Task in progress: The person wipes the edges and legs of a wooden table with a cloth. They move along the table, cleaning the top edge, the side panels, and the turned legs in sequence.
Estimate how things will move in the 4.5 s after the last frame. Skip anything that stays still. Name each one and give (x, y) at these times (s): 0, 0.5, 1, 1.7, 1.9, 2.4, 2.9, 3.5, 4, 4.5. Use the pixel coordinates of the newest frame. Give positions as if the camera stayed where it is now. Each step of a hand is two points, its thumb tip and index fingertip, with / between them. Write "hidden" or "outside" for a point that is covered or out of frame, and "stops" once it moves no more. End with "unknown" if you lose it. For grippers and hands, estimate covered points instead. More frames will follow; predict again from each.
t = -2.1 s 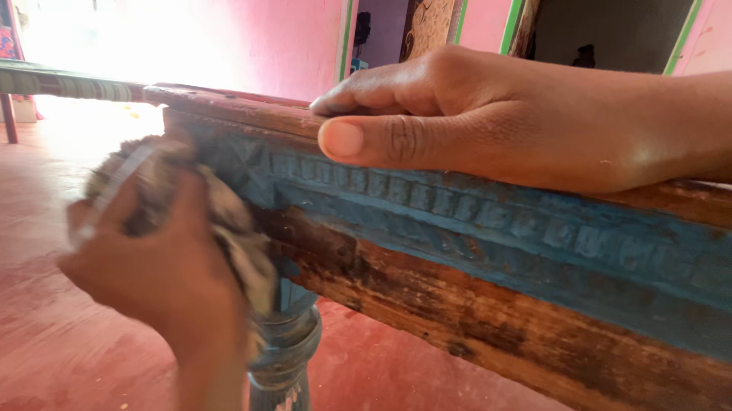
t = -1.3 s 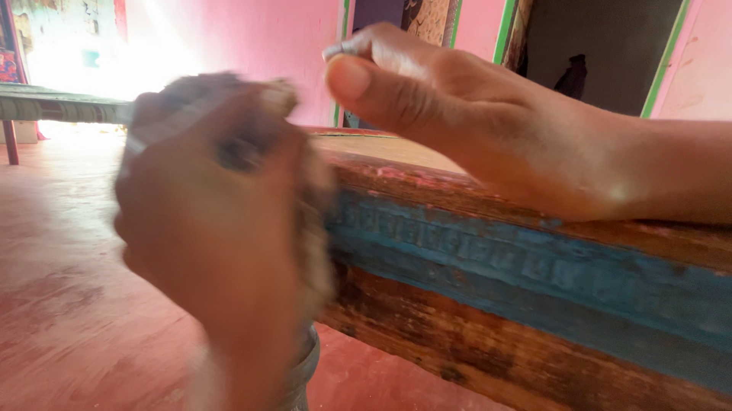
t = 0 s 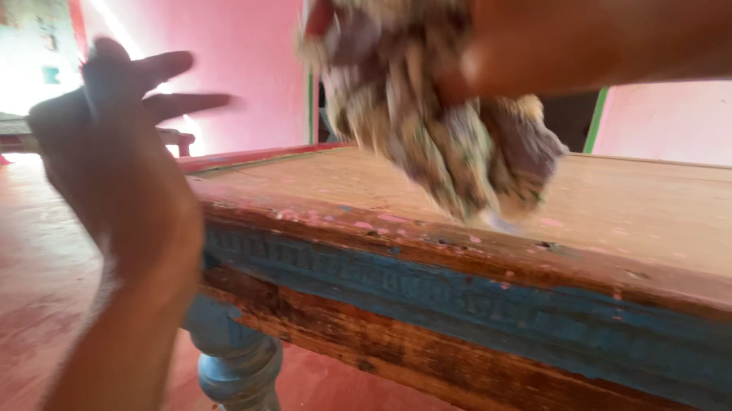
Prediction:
crumpled beige patterned cloth: (429, 108) (301, 177) (178, 159) (102, 158) (109, 132) (293, 175) (281, 164) (477, 175) (401, 172) outside
left hand: (166, 68)/(203, 69) (132, 152)/(135, 120) (33, 171)/(79, 111) outside/(98, 129) (23, 144)/(73, 130) (183, 183)/(159, 170) (186, 170)/(145, 151) (205, 190)/(199, 181) (202, 191)/(196, 176) (335, 159)/(330, 166)
right hand: (406, 147)/(380, 103) (243, 174)/(212, 116) (151, 162)/(155, 147) (77, 192)/(34, 141) (94, 158)/(64, 112) (293, 203)/(273, 157) (287, 189)/(263, 155) (480, 215)/(426, 159) (432, 210)/(376, 156) outside/(655, 186)

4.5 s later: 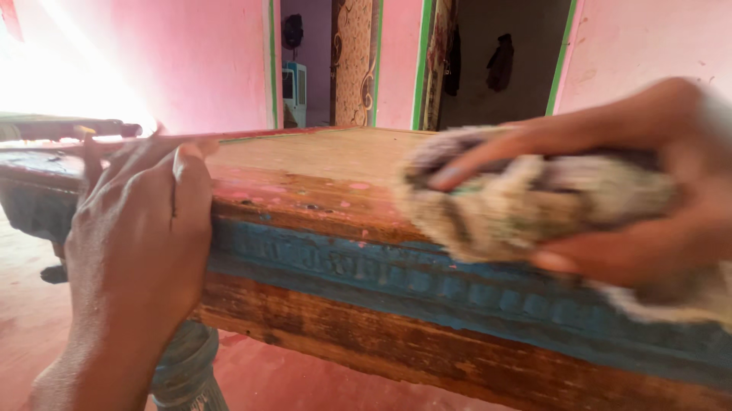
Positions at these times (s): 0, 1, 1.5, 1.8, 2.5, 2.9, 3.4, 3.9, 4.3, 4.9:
crumpled beige patterned cloth: (549, 205) (406, 220) (114, 158) (264, 182) (12, 140) (31, 144) (8, 159) (7, 157) (113, 193) (48, 170)
left hand: (180, 165)/(194, 173) (116, 145)/(134, 106) (42, 168)/(33, 143) (32, 181)/outside (67, 215)/outside (95, 225)/outside (90, 224)/outside (79, 234)/outside (94, 240)/outside (67, 238)/outside
right hand: (553, 262)/(468, 185) (402, 272)/(320, 198) (102, 202)/(67, 163) (256, 231)/(185, 171) outside (1, 156)/outside (15, 176)/outside outside (93, 238)/(36, 195) (28, 198)/(16, 175)

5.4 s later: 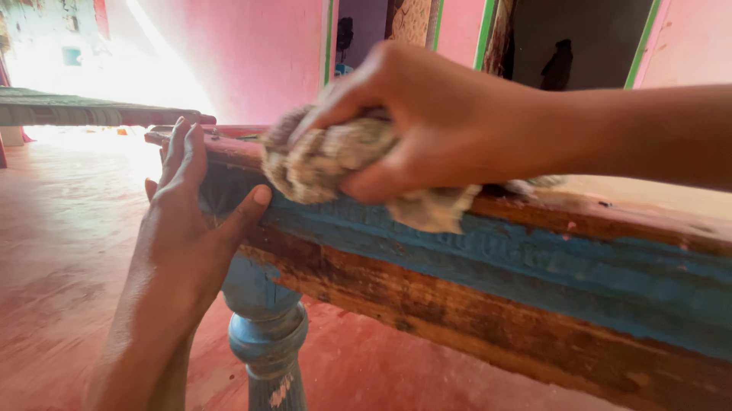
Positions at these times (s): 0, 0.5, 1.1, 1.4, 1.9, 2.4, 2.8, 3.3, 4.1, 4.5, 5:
crumpled beige patterned cloth: (360, 160) (239, 165) (308, 262) (314, 296) (245, 274) (314, 364) (275, 353) (287, 378) (307, 362) (344, 373) (300, 357)
left hand: (269, 195)/(189, 122) (165, 239)/(144, 185) (214, 265)/(167, 188) (170, 264)/(174, 222) (104, 331)/(129, 281) (125, 388)/(184, 316) (125, 397)/(160, 327) (155, 406)/(227, 344) (286, 341)/(235, 311) (285, 350)/(266, 315) (272, 364)/(253, 307)
right hand: (363, 191)/(317, 158) (142, 206)/(114, 174) (244, 275)/(238, 246) (243, 325)/(238, 290) (182, 292)/(183, 273) (258, 396)/(243, 357) (212, 368)/(222, 356) (230, 391)/(231, 358) (296, 382)/(315, 341) (310, 335)/(309, 316) (284, 402)/(290, 372)

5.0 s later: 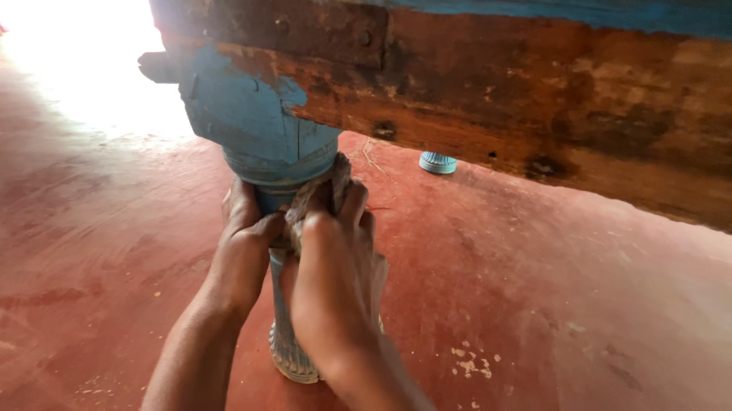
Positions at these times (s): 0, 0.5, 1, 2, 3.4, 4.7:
crumpled beige patterned cloth: (317, 205) (344, 238) (300, 233) (293, 222) (332, 220) (301, 205)
left hand: (285, 216)/(256, 151) (292, 211)/(263, 154) (150, 158)/(226, 161) (175, 199)/(209, 182) (230, 186)/(215, 152) (220, 200)/(246, 161)
right hand: (300, 252)/(306, 221) (328, 226)/(339, 181) (257, 254)/(251, 222) (233, 233)/(243, 205) (317, 262)/(293, 221) (288, 264)/(302, 216)

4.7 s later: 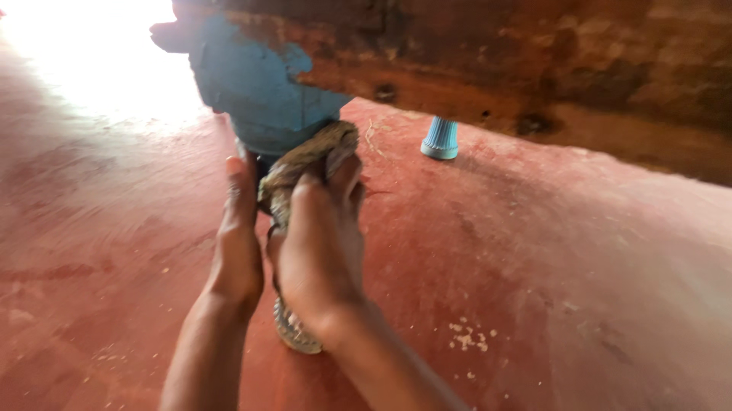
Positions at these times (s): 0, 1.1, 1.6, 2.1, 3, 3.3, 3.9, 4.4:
crumpled beige patterned cloth: (303, 171) (289, 239) (265, 198) (307, 216) (316, 272) (327, 194) (338, 189) (318, 224)
left hand: (226, 160)/(249, 129) (132, 162)/(245, 147) (78, 198)/(180, 164) (144, 213)/(240, 177) (250, 179)/(229, 155) (295, 171)/(272, 134) (297, 184)/(271, 145) (261, 214)/(274, 148)
right hand: (291, 228)/(303, 182) (287, 270)/(276, 242) (221, 205)/(235, 202) (291, 204)/(291, 192) (317, 270)/(308, 231) (343, 227)/(330, 190) (351, 229)/(347, 167) (323, 224)/(323, 209)

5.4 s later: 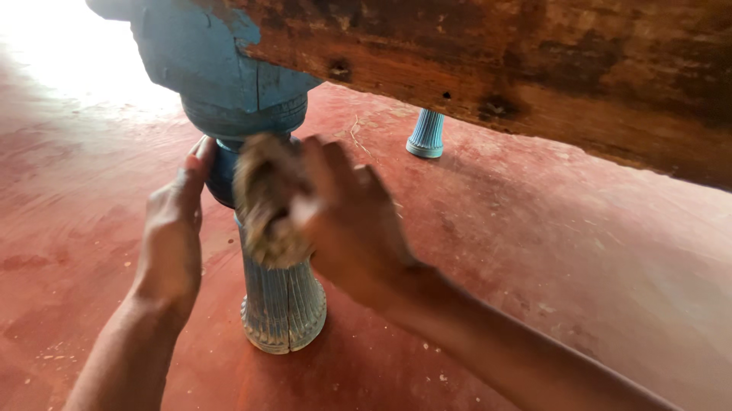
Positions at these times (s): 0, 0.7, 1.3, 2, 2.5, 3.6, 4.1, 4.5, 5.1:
crumpled beige patterned cloth: (274, 205) (339, 195) (272, 250) (204, 325) (249, 266) (276, 276) (310, 284) (288, 299) (301, 278)
left hand: (175, 153)/(212, 136) (191, 161)/(211, 131) (194, 213)/(225, 185) (141, 296)/(179, 251) (255, 241)/(216, 237) (285, 218)/(252, 227) (275, 213)/(280, 224) (244, 231)/(252, 236) (267, 217)/(270, 229)
right hand: (308, 225)/(290, 174) (310, 165)/(304, 138) (250, 251)/(297, 203) (187, 253)/(168, 288) (319, 113)/(297, 109) (304, 106)/(282, 121) (304, 105)/(287, 116) stops

